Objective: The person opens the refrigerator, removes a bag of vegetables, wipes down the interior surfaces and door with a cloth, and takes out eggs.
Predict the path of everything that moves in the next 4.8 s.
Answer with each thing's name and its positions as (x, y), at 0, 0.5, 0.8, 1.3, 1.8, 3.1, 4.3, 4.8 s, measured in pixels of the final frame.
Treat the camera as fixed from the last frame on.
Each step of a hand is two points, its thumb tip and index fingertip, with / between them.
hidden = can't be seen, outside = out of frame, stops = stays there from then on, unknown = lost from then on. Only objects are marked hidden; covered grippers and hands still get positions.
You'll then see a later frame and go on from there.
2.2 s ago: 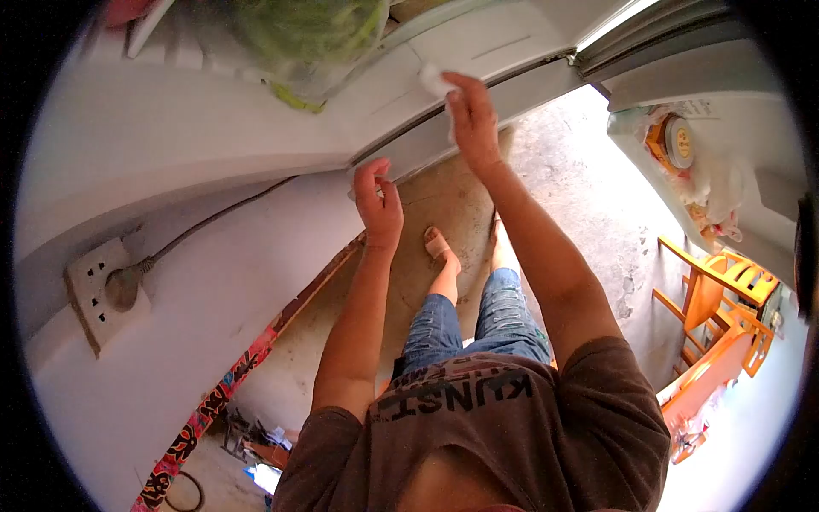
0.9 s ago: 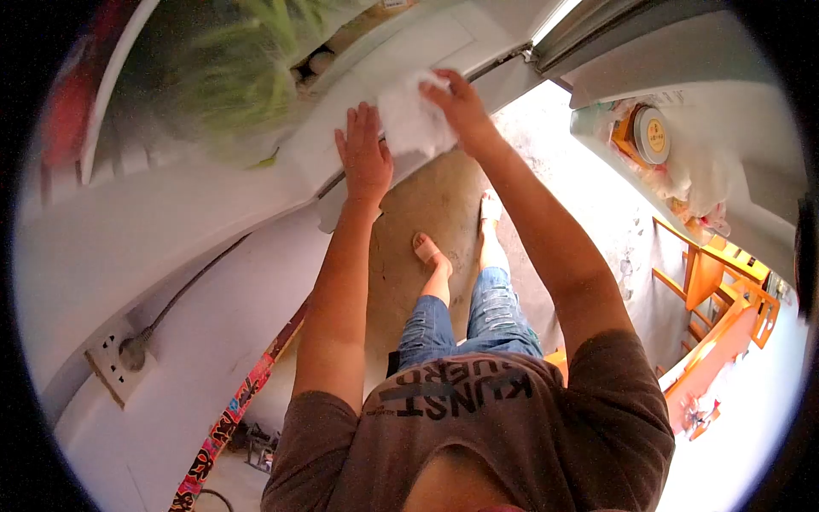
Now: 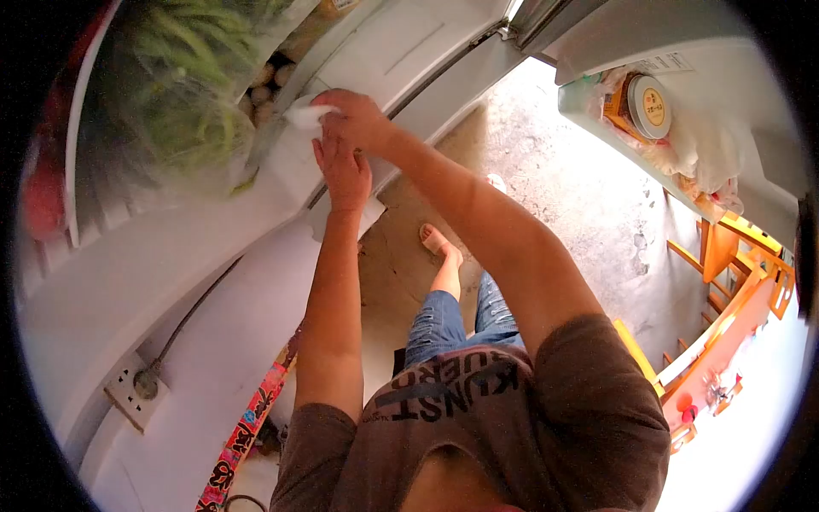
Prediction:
white cloth: (308, 118) (369, 67) (417, 100) (416, 111) (320, 223) (347, 221) (431, 192) (553, 52)
left hand: (354, 149)/(348, 118) (350, 149)/(348, 110) (350, 151)/(348, 112) (387, 180)/(384, 146) (334, 259)/(313, 234) (331, 234)/(324, 212) (406, 174)/(412, 156) (568, 56)/(559, 43)
right hand: (324, 120)/(312, 107) (385, 100)/(368, 85) (451, 103)/(448, 90) (416, 136)/(415, 107) (333, 247)/(315, 229) (350, 181)/(334, 166) (477, 234)/(466, 209) (655, 88)/(647, 67)

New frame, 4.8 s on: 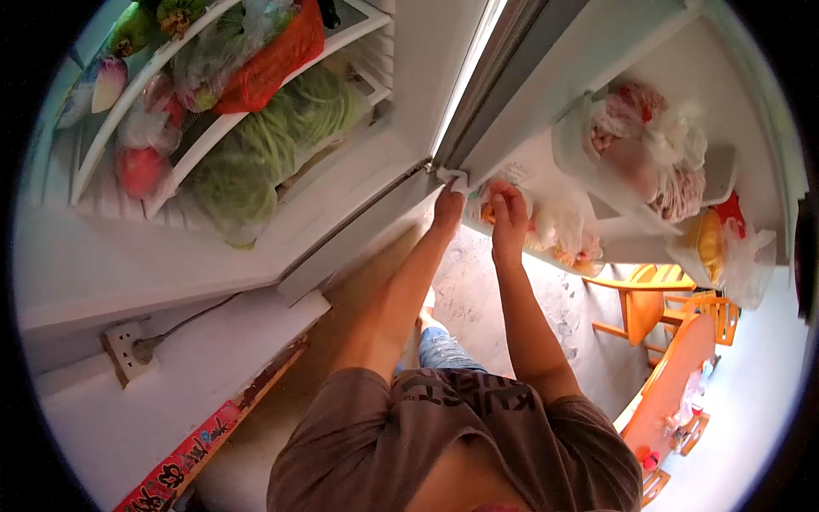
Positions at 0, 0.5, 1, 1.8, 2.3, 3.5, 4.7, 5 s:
white cloth: (453, 180) (481, 160) (547, 95) (624, 26) hidden hidden outside (499, 90)
left hand: (460, 183)/(459, 173) (487, 163)/(484, 147) (550, 123)/(552, 81) (614, 83)/(631, 16) unknown
right hand: (498, 193)/(496, 182) (501, 175)/(495, 168) (528, 169)/(540, 144) (515, 165)/(532, 141) (518, 170)/(534, 140) unknown

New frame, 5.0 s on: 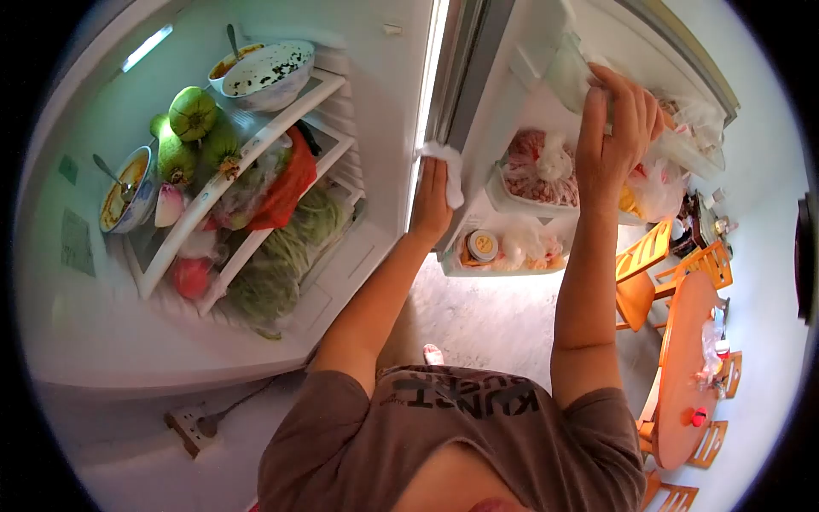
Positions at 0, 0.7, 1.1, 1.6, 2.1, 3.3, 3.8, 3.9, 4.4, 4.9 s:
white cloth: (445, 169) (509, 35) (447, 177) (447, 163) (441, 176) (487, 72) (505, 30) (497, 52) (465, 121) (514, 37)
left hand: (449, 184)/(438, 150) (510, 14)/outside (451, 181)/(439, 145) (446, 187)/(431, 158) (447, 189)/(432, 161) (494, 88)/(484, 49) (514, 50)/(505, 11) (504, 70)/(496, 34) (469, 132)/(462, 102) (497, 20)/outside
right hand: (596, 85)/(592, 68) (596, 86)/(595, 68) (595, 86)/(591, 66) (598, 85)/(595, 67) (588, 109)/(598, 94) (493, 190)/(488, 181) (498, 185)/(493, 177) stops

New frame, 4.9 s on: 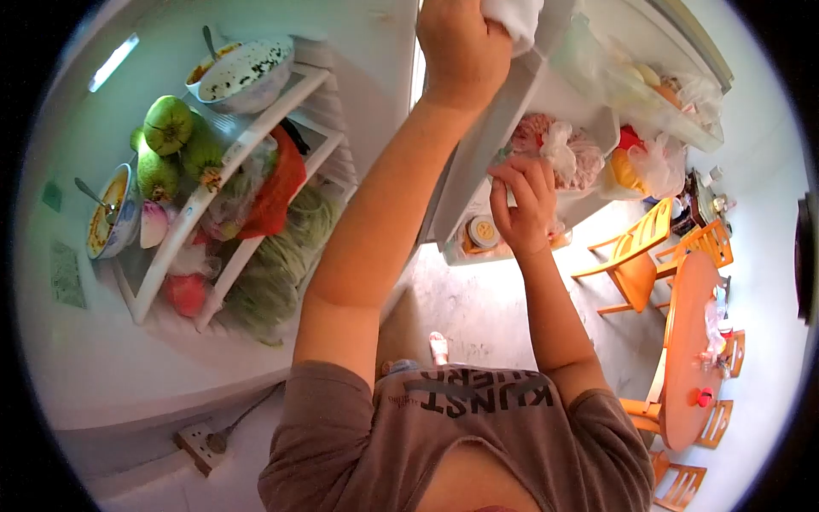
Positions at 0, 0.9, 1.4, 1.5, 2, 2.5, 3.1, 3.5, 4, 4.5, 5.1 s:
white cloth: (514, 18) (431, 202) (391, 287) (384, 302) (378, 307) (403, 274) (402, 235) (389, 272) (374, 275) (421, 168) (466, 7)
cut dark green cucumber: (296, 138) (296, 138) (296, 133) (293, 128) (383, 185) (658, 287) (656, 288) (366, 171) (313, 140) stops
left hand: outside (427, 206)/(429, 187) (386, 274)/(384, 262) (376, 289)/(373, 277) (371, 290)/(372, 280) (393, 247)/(405, 245) (383, 212)/(391, 202) (370, 241)/(381, 235) (355, 254)/(366, 243) (420, 171)/(405, 142) (462, 21)/outside
right hand: (501, 175)/(499, 169) (496, 178)/(490, 171) (308, 136)/(307, 126) (307, 138)/(309, 132) (412, 199)/(399, 213) (619, 271)/(628, 250) (606, 274)/(615, 254) (379, 205)/(381, 217) (320, 163)/(333, 134) (503, 190)/(498, 175) (485, 194)/(481, 184)

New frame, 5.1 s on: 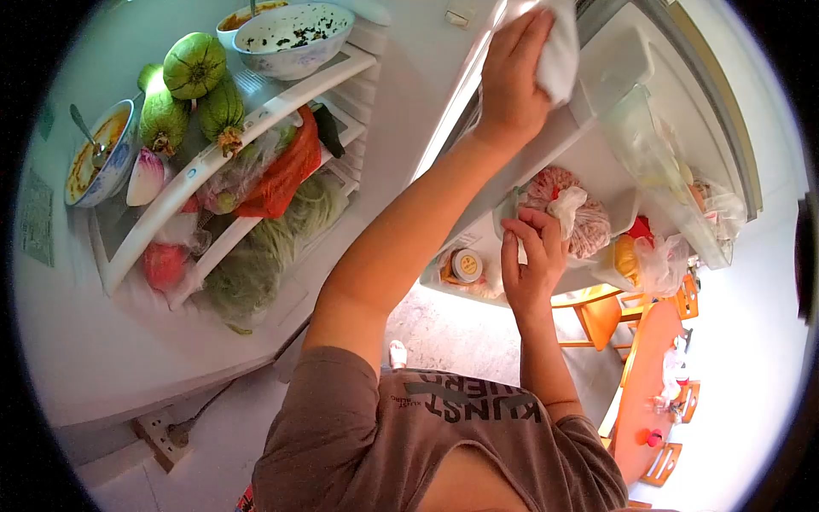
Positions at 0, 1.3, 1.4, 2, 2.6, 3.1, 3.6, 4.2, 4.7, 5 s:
white cloth: (555, 49) (466, 156) (449, 178) (408, 240) (416, 236) (417, 243) (435, 235) (454, 209) (480, 178) (499, 156)
left hand: (544, 59)/(549, 16) (463, 174)/(461, 139) (446, 196)/(443, 164) (411, 244)/(401, 223) (418, 247)/(408, 225) (422, 248)/(412, 232) (440, 241)/(430, 219) (458, 217)/(452, 189) (480, 184)/(484, 151) (503, 158)/(506, 128)
right hand: (513, 230)/(513, 221) (508, 227)/(507, 216) (514, 244)/(515, 239) (430, 271)/(430, 260) (428, 277)/(426, 269) (429, 281)/(430, 270) (423, 281)/(428, 257) (420, 282)/(423, 260) (480, 245)/(477, 240) (513, 259)/(517, 255)

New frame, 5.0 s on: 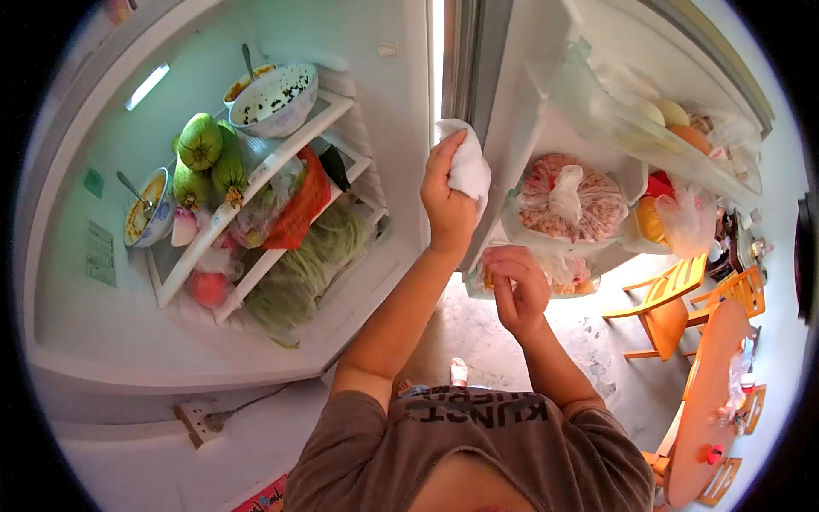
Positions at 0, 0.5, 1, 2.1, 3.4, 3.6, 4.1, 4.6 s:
white cloth: (466, 161) (475, 115) outside (435, 229) (412, 287) (426, 286) (423, 255) (400, 297)
left hand: (471, 162)/(466, 132) (469, 105)/(470, 62) outside (408, 190)/(442, 164) (376, 270)/(387, 239) (398, 296)/(399, 253) (378, 284)/(428, 277) (331, 280)/(380, 248)
right hand: (496, 262)/(496, 257) (507, 239)/(509, 228) (505, 242)/(508, 231) (510, 238)/(514, 229) (457, 249)/(453, 246) (471, 242)/(466, 238) (427, 285)/(423, 266) (472, 267)/(466, 250)

